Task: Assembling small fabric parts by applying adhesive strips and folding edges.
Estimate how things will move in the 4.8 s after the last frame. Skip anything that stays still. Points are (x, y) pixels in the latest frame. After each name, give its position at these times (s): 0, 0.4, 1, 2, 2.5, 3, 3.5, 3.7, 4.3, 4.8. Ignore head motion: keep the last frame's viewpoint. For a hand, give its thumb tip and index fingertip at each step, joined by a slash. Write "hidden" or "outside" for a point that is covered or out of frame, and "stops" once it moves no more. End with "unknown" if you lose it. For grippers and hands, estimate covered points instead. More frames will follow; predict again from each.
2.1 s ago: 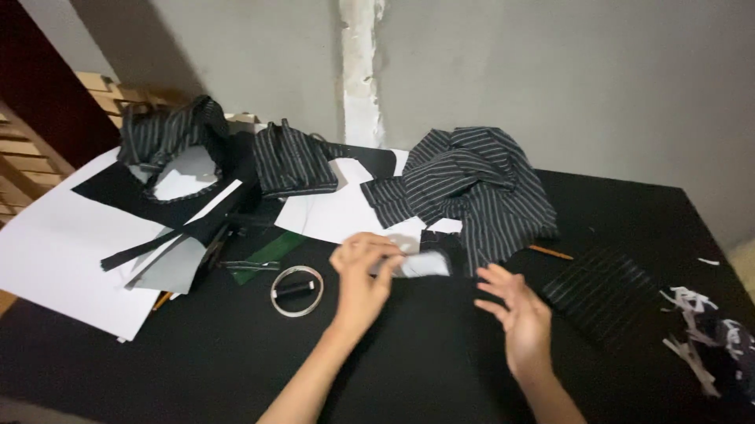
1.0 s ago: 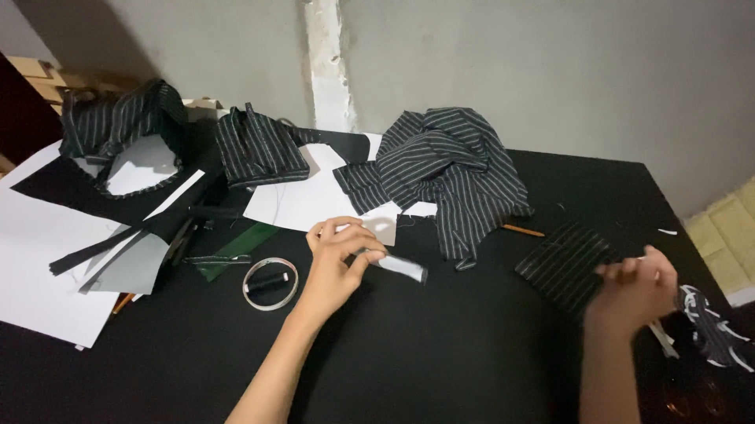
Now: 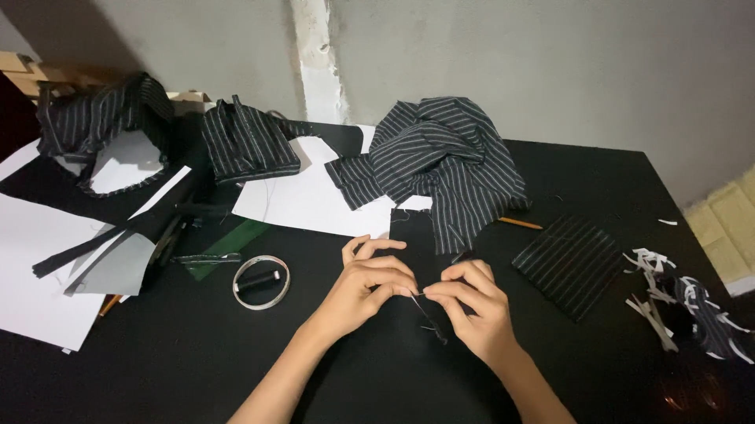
small striped fabric piece with white backing: (425, 313) (426, 315) (421, 328) (425, 320) (406, 293) (356, 229) (418, 291) (414, 292) (417, 289) (421, 277)
sewing needle with black thread: (422, 293) (422, 296) (421, 309) hidden hidden hidden hidden hidden (425, 278) hidden
left hand: (411, 287)/(418, 294) (412, 291)/(420, 297) (418, 303)/(422, 311) (421, 295)/(419, 296) (400, 274)/(403, 277) (336, 226)/(339, 225) (408, 277)/(412, 256) (413, 277)/(413, 263) (415, 280)/(414, 275) (418, 283)/(420, 284)
right hand: (433, 288)/(428, 292) (432, 290)/(427, 295) (433, 295)/(424, 316) (444, 286)/(438, 278) (414, 304)/(415, 309) (411, 415)/(407, 418) (449, 275)/(442, 273) (433, 286)/(430, 285) (429, 287)/(424, 279) (431, 287)/(429, 289)

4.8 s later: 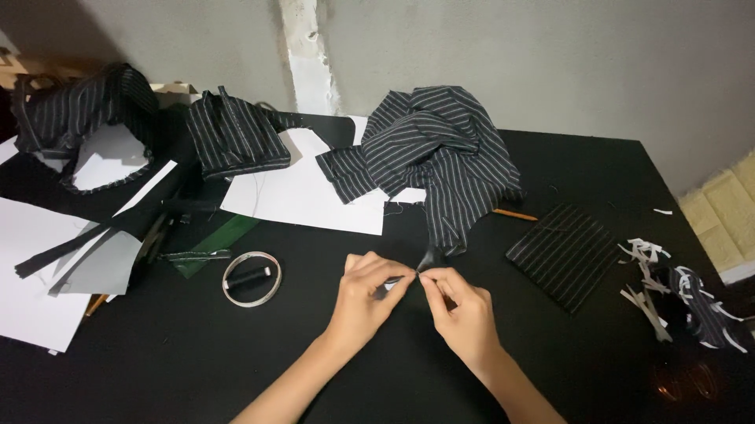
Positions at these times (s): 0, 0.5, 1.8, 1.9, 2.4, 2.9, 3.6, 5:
small striped fabric piece with white backing: (415, 272) (413, 278) (417, 274) (414, 262) (424, 299) (404, 278) (430, 313) (426, 325)
sewing needle with black thread: hidden hidden (409, 256) (401, 247) hidden hidden (425, 290) hidden
left hand: (412, 279)/(414, 279) (419, 282)/(417, 278) (406, 273)/(410, 272) (400, 266)/(405, 266) (413, 280)/(415, 286) (391, 263)/(397, 265) (406, 278)/(417, 293) (420, 299)/(416, 301)
right hand: (426, 282)/(423, 284) (428, 278)/(425, 282) (432, 273)/(424, 272) (459, 258)/(447, 251) (480, 264)/(470, 259) (632, 240)/(647, 226) (442, 279)/(435, 285) (432, 289)/(424, 301)

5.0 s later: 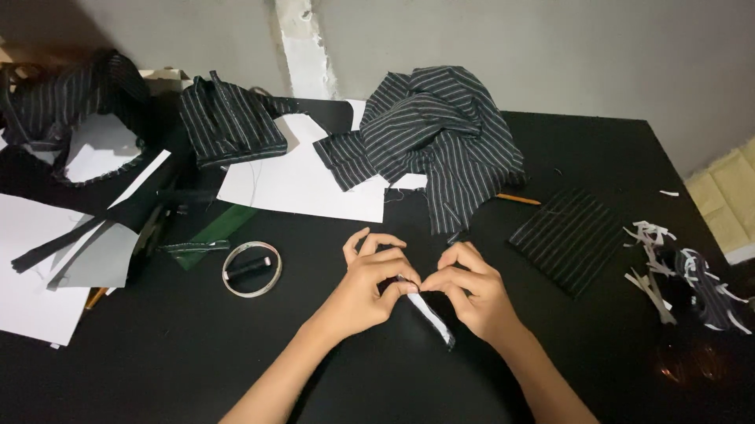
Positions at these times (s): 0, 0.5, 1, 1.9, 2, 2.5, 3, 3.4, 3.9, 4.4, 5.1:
small striped fabric piece with white backing: (427, 313) (411, 340) (411, 294) (358, 215) (381, 225) (415, 263) (412, 268) (414, 263) (409, 258) (401, 245) (392, 250)
left hand: (421, 288)/(417, 290) (414, 304)/(411, 308) (413, 271)/(413, 270) (339, 213)/(340, 210) (360, 225)/(361, 218) (408, 259)/(407, 251) (411, 263)/(410, 257) (416, 267)/(418, 267) (410, 259)/(408, 262) (385, 250)/(392, 249) (376, 236)/(379, 237)
right hand: (433, 277)/(425, 289) (413, 301)/(414, 296) (426, 271)/(422, 267) (389, 376)/(383, 386) (398, 311)/(388, 307) (425, 267)/(421, 262) (426, 269)/(421, 261) (426, 268)/(422, 268) (425, 271)/(429, 286) (422, 273)/(406, 271) (464, 242)/(453, 230)

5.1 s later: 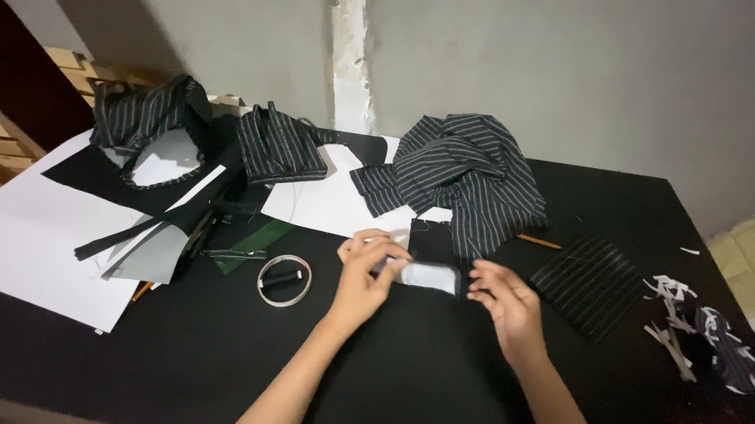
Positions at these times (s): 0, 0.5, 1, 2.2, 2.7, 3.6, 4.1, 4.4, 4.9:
small striped fabric piece with white backing: (421, 276) (446, 328) (448, 321) (430, 299) (446, 322) (448, 332) (450, 336) (455, 339) (451, 326)
sewing needle with black thread: hidden hidden hidden (650, 282) (585, 289) (444, 306) hidden hidden hidden
left hand: (407, 261)/(410, 262) (437, 302)/(438, 305) (437, 298)/(439, 300) (422, 281)/(422, 283) (432, 294)/(435, 299) (432, 297)/(443, 306) (442, 310)/(442, 319) (447, 313)/(445, 313) (444, 299)/(441, 303)
right hand: (487, 277)/(478, 264) (451, 296)/(447, 305) (454, 293)/(449, 297) (664, 283)/(675, 268) (486, 287)/(480, 289) (460, 301)/(453, 306) (459, 305)/(447, 319) (455, 304)/(450, 306) (487, 301)/(468, 299)

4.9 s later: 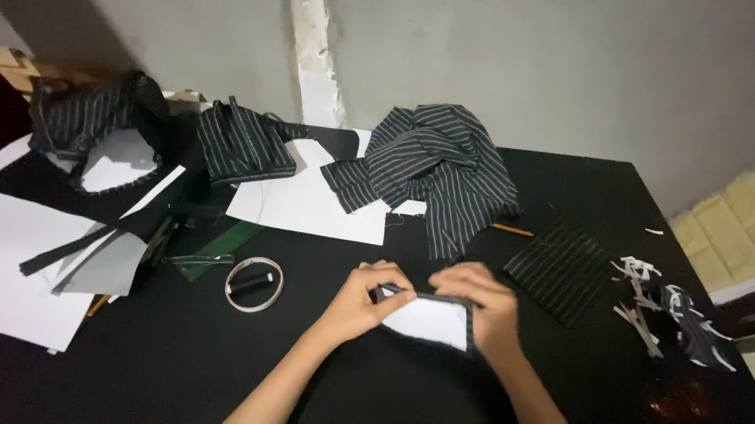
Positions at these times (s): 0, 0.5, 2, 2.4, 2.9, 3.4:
small striped fabric piece with white backing: (426, 322) (413, 308) (348, 233) (419, 286) (420, 288) (424, 281)
left hand: (418, 295)/(416, 299) (417, 291)/(416, 295) (334, 232)/(336, 231) (409, 279)/(411, 271) (416, 286)/(415, 281) (415, 288)/(415, 286)
right hand: (462, 294)/(442, 293) (420, 291)/(420, 295) (553, 254)/(549, 248) (435, 288)/(430, 282) (427, 291)/(426, 288) (427, 292)/(423, 290)

